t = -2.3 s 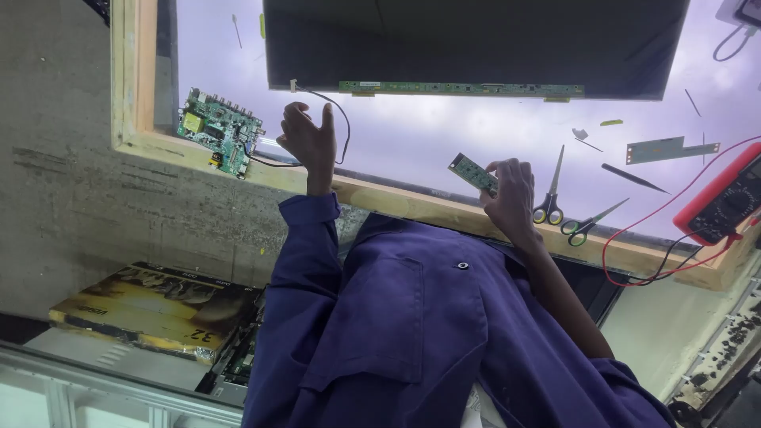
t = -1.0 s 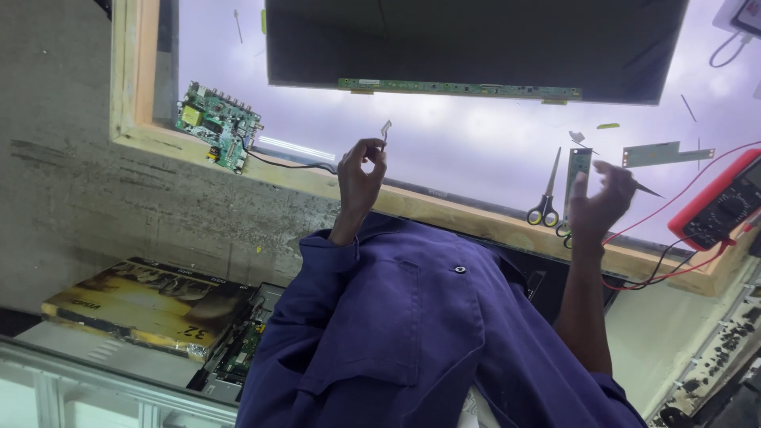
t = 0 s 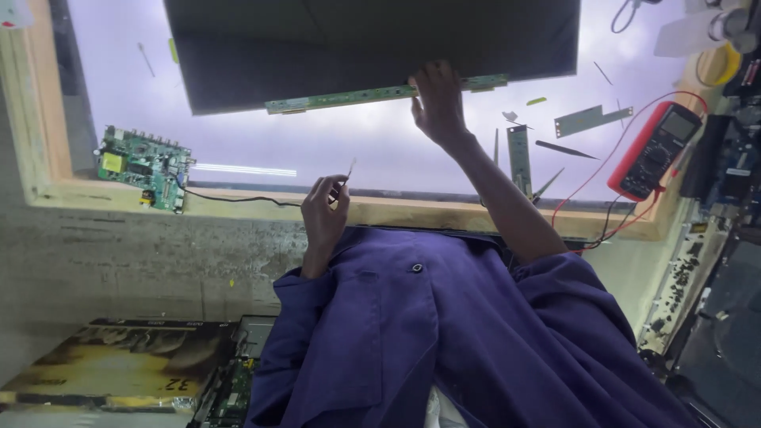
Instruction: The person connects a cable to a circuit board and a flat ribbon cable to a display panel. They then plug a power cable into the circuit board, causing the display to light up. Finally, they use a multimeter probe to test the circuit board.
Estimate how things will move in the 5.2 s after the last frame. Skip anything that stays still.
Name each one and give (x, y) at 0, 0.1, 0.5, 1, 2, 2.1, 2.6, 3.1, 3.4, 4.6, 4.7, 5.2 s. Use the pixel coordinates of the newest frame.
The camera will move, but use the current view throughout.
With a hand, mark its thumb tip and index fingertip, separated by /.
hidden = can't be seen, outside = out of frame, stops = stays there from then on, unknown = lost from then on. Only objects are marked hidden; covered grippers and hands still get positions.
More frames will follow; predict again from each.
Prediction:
black cable with flat connector: (276, 202) (275, 201) (280, 205) (278, 206) (237, 211) (234, 212) (239, 198) (290, 191) (319, 190) (342, 171) (345, 170) (353, 156)
long narrow green panel circuit strip: (386, 93) (386, 91) (390, 94) (393, 105) (391, 117) (391, 117) (383, 109) (386, 109) (386, 109) (385, 105) (386, 104) (382, 97)
left hand: (344, 187)/(347, 182) (344, 186)/(348, 181) (346, 185)/(350, 180) (346, 188)/(348, 179) (244, 124)/(237, 105) (243, 122)/(239, 104) (248, 109)/(241, 95) (368, 158)/(369, 153) (396, 168)/(398, 154) (380, 108)/(380, 109) (380, 106)/(379, 110) (377, 94)/(379, 99)
right hand: (419, 97)/(414, 84) (418, 95)/(413, 84) (414, 101)/(412, 84) (418, 109)/(412, 101) (443, 102)/(437, 75) (444, 104)/(435, 77) (435, 103)/(429, 74) (371, 153)/(366, 147) (397, 150)/(391, 150) (408, 132)/(399, 141) (407, 129)/(398, 138) (412, 117)/(411, 123)

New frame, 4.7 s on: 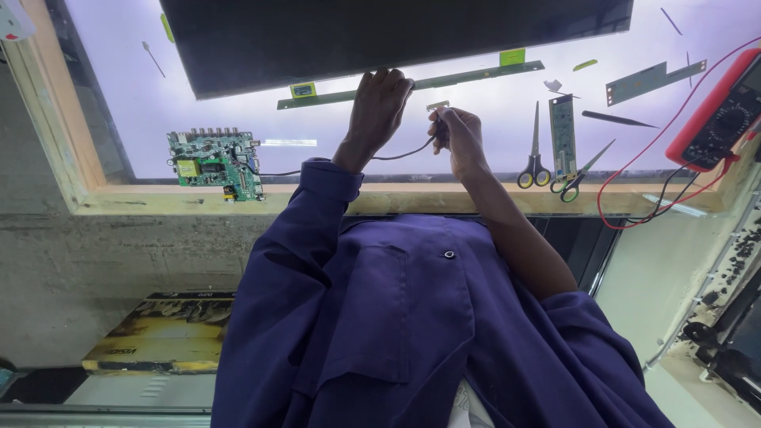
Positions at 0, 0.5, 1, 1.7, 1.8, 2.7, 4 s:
black cable with flat connector: (372, 158) (380, 143) (388, 142) (378, 151) stops
right hand: (439, 110)/(429, 121) (445, 98)/(442, 104) (447, 90)/(450, 101) (441, 96)/(446, 103) (443, 94)/(448, 101) stops

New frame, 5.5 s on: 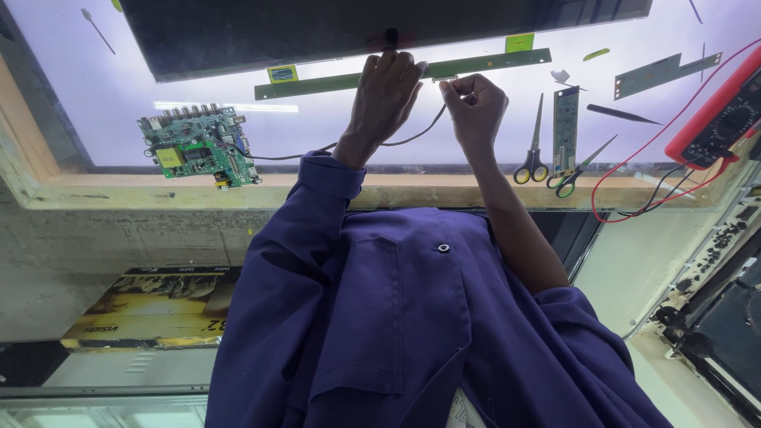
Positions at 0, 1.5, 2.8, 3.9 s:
right hand: (444, 82)/(448, 91) (438, 78)/(448, 91) (448, 74)/(466, 74) (451, 76)/(459, 66)

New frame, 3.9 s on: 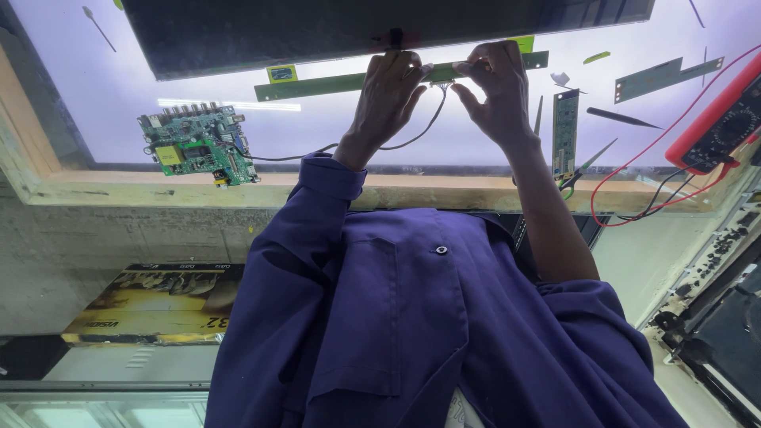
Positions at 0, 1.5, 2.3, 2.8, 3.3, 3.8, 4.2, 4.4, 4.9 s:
black cable with flat connector: (383, 149) (374, 170) (378, 152) stops
left hand: (425, 85)/(427, 69) (432, 117)/(433, 117) (426, 83)/(430, 68) (430, 80)/(429, 71) stops
right hand: (450, 79)/(458, 69) (435, 140)/(428, 131) (446, 101)/(443, 117) (441, 91)/(440, 103) (440, 93)/(442, 105) (440, 96)/(443, 108) (439, 95)/(441, 107) (441, 96)/(434, 106) (448, 93)/(436, 94)

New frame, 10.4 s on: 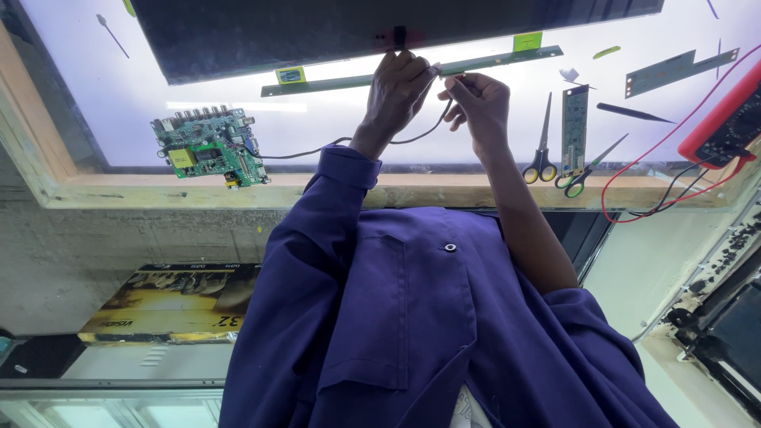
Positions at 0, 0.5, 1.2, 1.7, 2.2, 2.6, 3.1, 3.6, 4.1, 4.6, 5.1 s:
black cable with flat connector: (390, 143) (391, 143) (390, 142) (390, 141) (392, 141) (389, 143) (350, 143) stops
left hand: (436, 71)/(434, 70) (436, 71)/(434, 72) (435, 69)/(435, 70) (438, 66)/(435, 70) (438, 69)/(438, 69) (440, 71)/(441, 68) (419, 87)/(430, 67) (426, 83)/(434, 64) (426, 84)/(431, 68) (426, 83)/(430, 69) (430, 67)/(430, 64)
right hand: (447, 81)/(445, 84) (441, 78)/(443, 87) (462, 73)/(454, 81) (447, 80)/(448, 83) (447, 76)/(446, 86) (460, 101)/(452, 102) (511, 94)/(531, 62) (505, 103)/(532, 61) (504, 106)/(525, 67) (511, 110)/(533, 72) (515, 115)/(528, 82)

